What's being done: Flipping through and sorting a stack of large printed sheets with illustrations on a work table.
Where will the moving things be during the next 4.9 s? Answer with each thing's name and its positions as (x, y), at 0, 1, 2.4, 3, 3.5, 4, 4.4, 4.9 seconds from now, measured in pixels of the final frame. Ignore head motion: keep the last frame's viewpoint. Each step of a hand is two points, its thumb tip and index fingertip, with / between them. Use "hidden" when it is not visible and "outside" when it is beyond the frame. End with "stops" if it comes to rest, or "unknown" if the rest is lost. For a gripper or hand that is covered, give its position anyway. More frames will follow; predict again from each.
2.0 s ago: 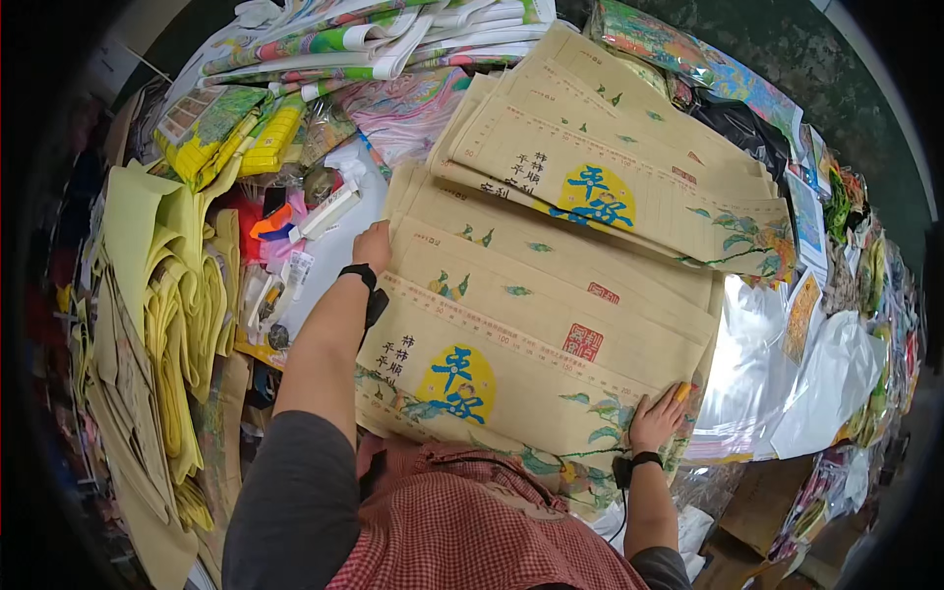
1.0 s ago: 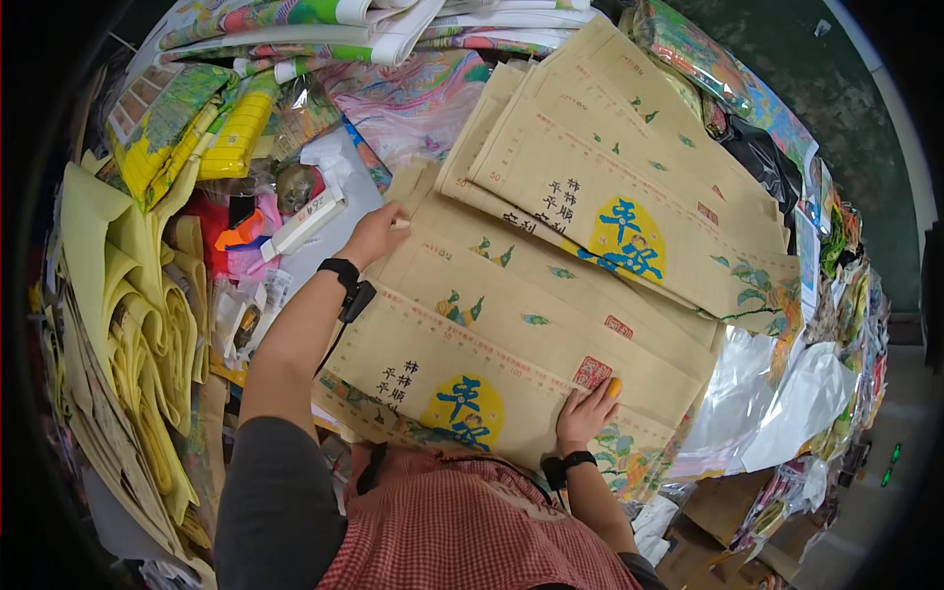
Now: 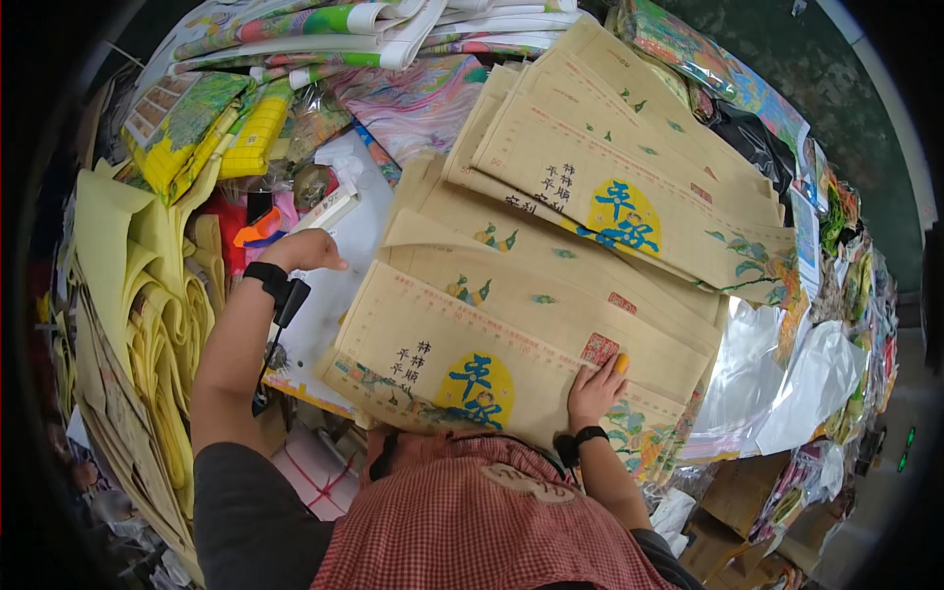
tan printed sheet with fruit illustration: hidden (513, 346) (528, 332) (527, 353) (514, 347) (535, 344) (607, 255) (657, 189)
left hand: (334, 257)/(326, 258) (234, 206)/(224, 201) (248, 387)/(252, 384) (459, 399)/(461, 405) (457, 393)/(455, 383) (461, 420)/(484, 387) (519, 319)/(488, 253) (434, 430)/(444, 387)

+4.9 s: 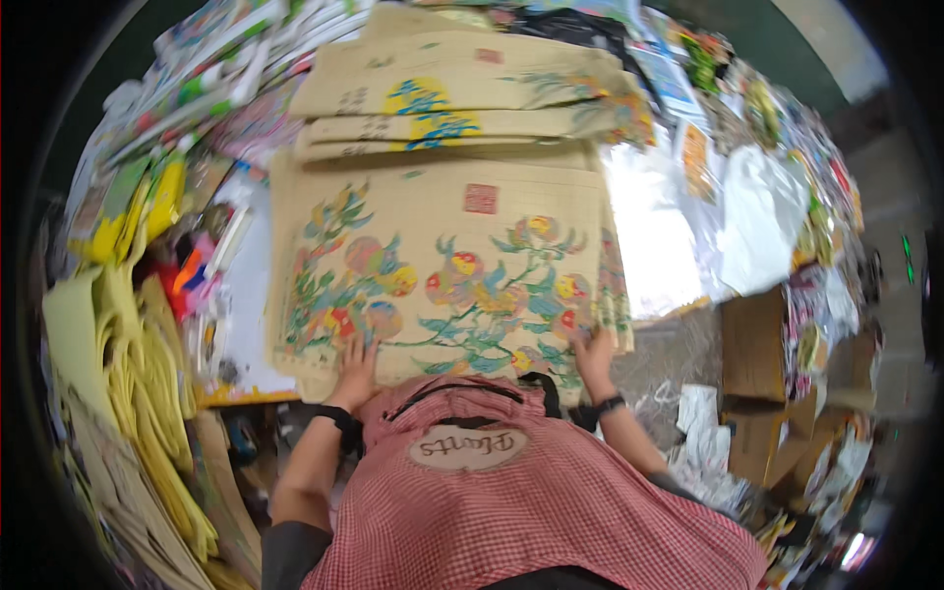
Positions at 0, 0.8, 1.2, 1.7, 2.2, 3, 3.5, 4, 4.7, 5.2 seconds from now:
tan printed sheet with fruit illustration: (443, 268) (435, 270) (444, 281) (423, 295) (433, 296) (447, 283) (459, 267) (457, 267) (462, 271) (447, 285)
left hand: (379, 382)/(371, 333) (386, 365)/(395, 352) (370, 309)/(361, 306) (384, 414)/(365, 423) (357, 440)/(356, 446) (385, 420)/(383, 425) (379, 432)/(373, 435) (359, 452)/(354, 458) (374, 497)/(384, 502) (352, 421)/(340, 403)
right hand: (576, 340)/(597, 322) (606, 282)/(611, 257) (591, 329)/(592, 326) (591, 312)/(589, 319) (592, 312)/(591, 322) (595, 304)/(599, 315) (605, 308)/(614, 315) (601, 301)/(612, 310) (603, 309)/(614, 319) (593, 310)/(602, 311)

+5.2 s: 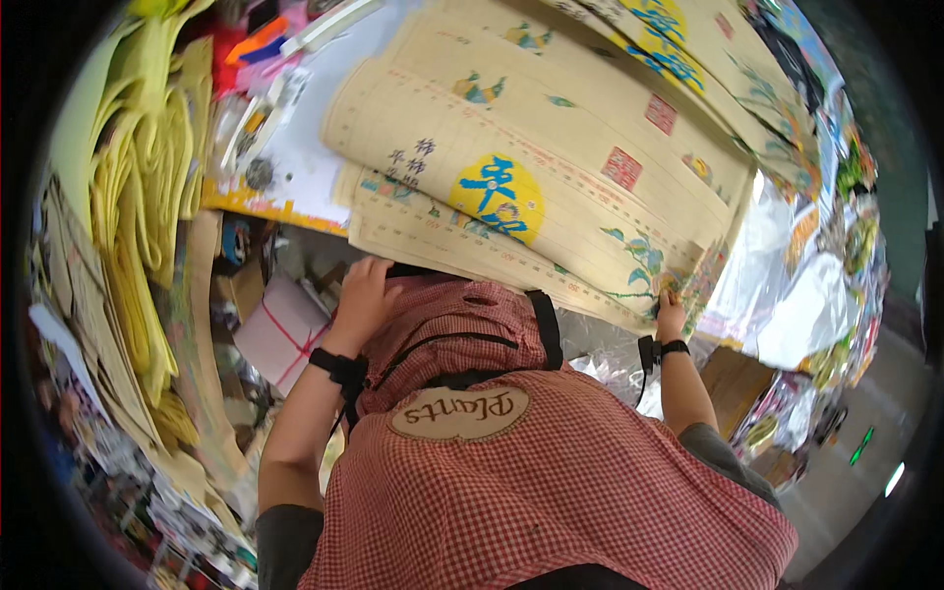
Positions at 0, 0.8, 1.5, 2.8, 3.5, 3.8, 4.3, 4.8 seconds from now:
tan printed sheet with fruit illustration: (546, 184) (551, 192) (583, 183) (748, 79) (759, 82) stops
tan printed sheet with fruit illustration: (605, 88) (605, 88) (605, 88) (605, 88) (605, 88) (569, 172) (608, 212) (566, 200)
left hand: (397, 294)/(390, 268) (468, 199)/(473, 164) (485, 177)/(485, 171) (598, 8)/outside (467, 241)/(484, 198) (492, 256)/(520, 219) (495, 264)/(519, 258) (533, 172)/(536, 163)
right hand: (662, 289)/(665, 293) (587, 257)/(621, 242) (586, 293)/(574, 289) (765, 196)/(787, 183) (669, 303)/(683, 297) (672, 304)/(684, 303) (734, 311)/(748, 296) (659, 313)/(662, 312)

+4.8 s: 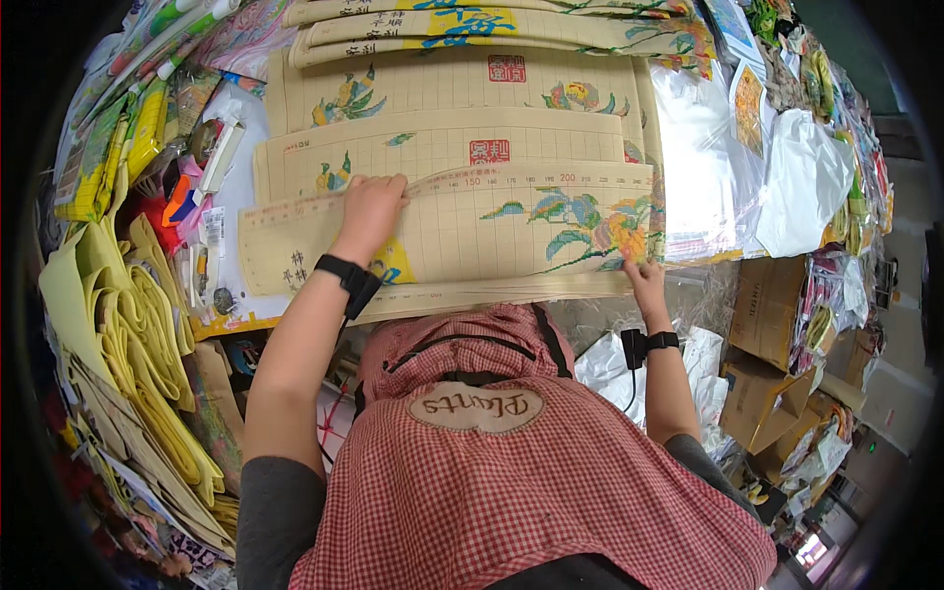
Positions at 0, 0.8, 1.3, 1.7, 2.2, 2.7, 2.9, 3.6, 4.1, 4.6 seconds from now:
tan printed sheet with fruit illustration: (450, 206) (449, 215) (437, 205) (419, 195) (417, 100) outside stops
tan printed sheet with fruit illustration: (457, 86) (457, 86) (457, 86) (457, 86) (457, 86) (457, 86) (457, 86) (477, 181) (456, 210) (451, 211)
left hand: (404, 199)/(400, 191) (370, 274)/(348, 247) (351, 260)/(356, 252) (364, 269)/(352, 244) (321, 181)/(317, 151) (365, 211)/(348, 180) (386, 292)/(372, 249) (405, 278)/(416, 259) (386, 231)/(389, 204) (422, 268)/(416, 230)
right hand: (622, 265)/(628, 261) (550, 252)/(568, 223) (532, 261)/(518, 266) (527, 258)/(511, 219) (611, 173)/(602, 124) (606, 174)/(618, 161) (606, 235)/(638, 209) (715, 222)/(705, 202) (626, 261)/(632, 256) (608, 231)/(628, 215)

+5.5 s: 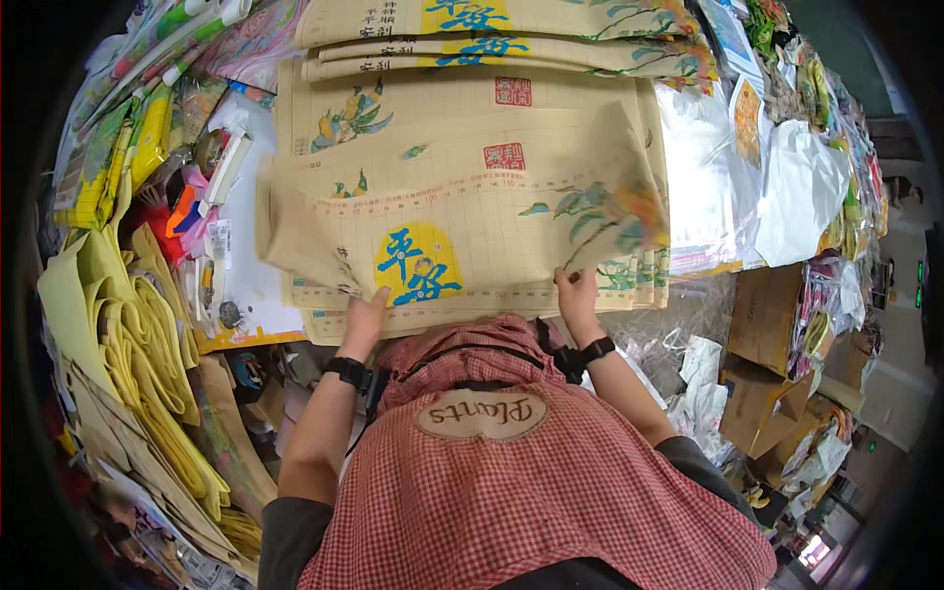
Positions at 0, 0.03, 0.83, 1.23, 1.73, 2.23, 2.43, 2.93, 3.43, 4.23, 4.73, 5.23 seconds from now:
tan printed sheet with fruit illustration: (457, 221) (459, 220) (506, 3) outside outside outside outside outside outside outside outside hidden
tan printed sheet with fruit illustration: (457, 94) (457, 94) (457, 94) (457, 94) (457, 94) (493, 198) (489, 229) (450, 212) (455, 219) (437, 210) (460, 179) outside
left hand: (387, 295)/(378, 284) (388, 300)/(376, 287) (328, 64)/(336, 57) (423, 257)/(420, 219) (426, 316)/(431, 263) (383, 293)/(393, 279) (369, 325)/(376, 313) (421, 252)/(421, 216) (368, 266)/(350, 239) (359, 268)/(361, 260) (367, 268)/(378, 225) (292, 52)/(297, 39)
right hand: (560, 267)/(561, 259) (559, 270)/(558, 254) (656, 109)/(648, 97) (631, 217)/(650, 206) (626, 261)/(641, 262) (652, 235)/(652, 221) (629, 276)/(638, 251) (614, 262)/(619, 277) (567, 264)/(593, 241) (544, 257)/(553, 221) (554, 254)/(543, 215) (662, 63)/(659, 47)

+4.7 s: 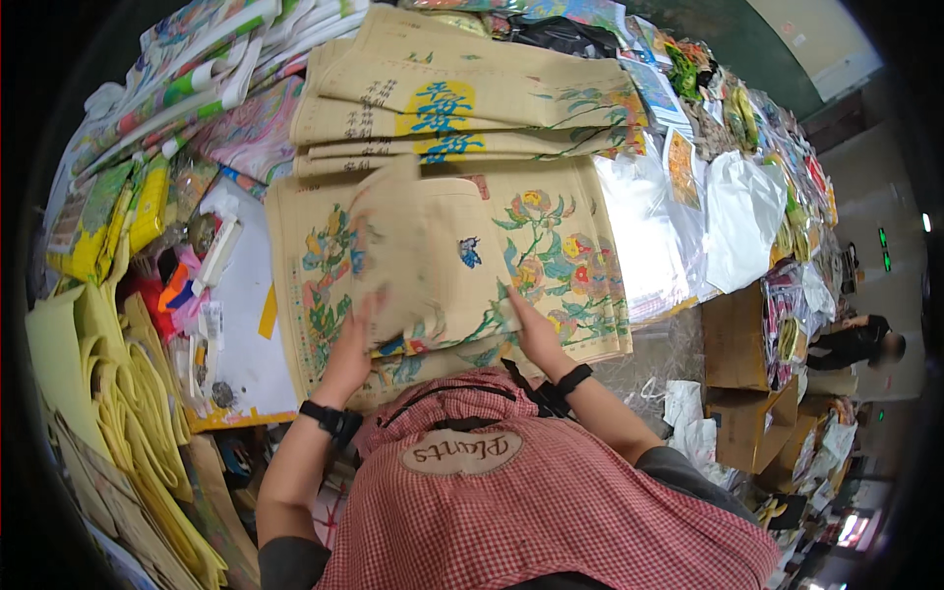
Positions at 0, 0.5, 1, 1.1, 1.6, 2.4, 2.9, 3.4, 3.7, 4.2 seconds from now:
tan printed sheet with fruit illustration: (435, 265) (453, 68) (492, 105) (492, 105) (492, 105) (492, 105) (492, 105) (492, 105) (492, 105) hidden
tan printed sheet with fruit illustration: (553, 258) (553, 258) (553, 258) (553, 258) (461, 320) (434, 317) (428, 323) (422, 321) (425, 313) (448, 61)
left hand: (358, 350)/(366, 310) (293, 149)/(295, 136) (372, 402)/(376, 360) (386, 403)/(387, 356) (388, 427)/(387, 418) (374, 325)/(376, 294) (393, 387)/(366, 359) (330, 375)/(335, 371) (352, 378)/(349, 367) (336, 169)/(331, 157)
right hand: (523, 322)/(509, 289) (590, 141)/(588, 127) (592, 325)/(602, 312) (597, 327)/(604, 317) (620, 316)/(634, 282) (573, 345)/(581, 342) (558, 341)/(576, 315) (526, 375)/(519, 376) (531, 333)/(531, 326) (603, 147)/(593, 146)

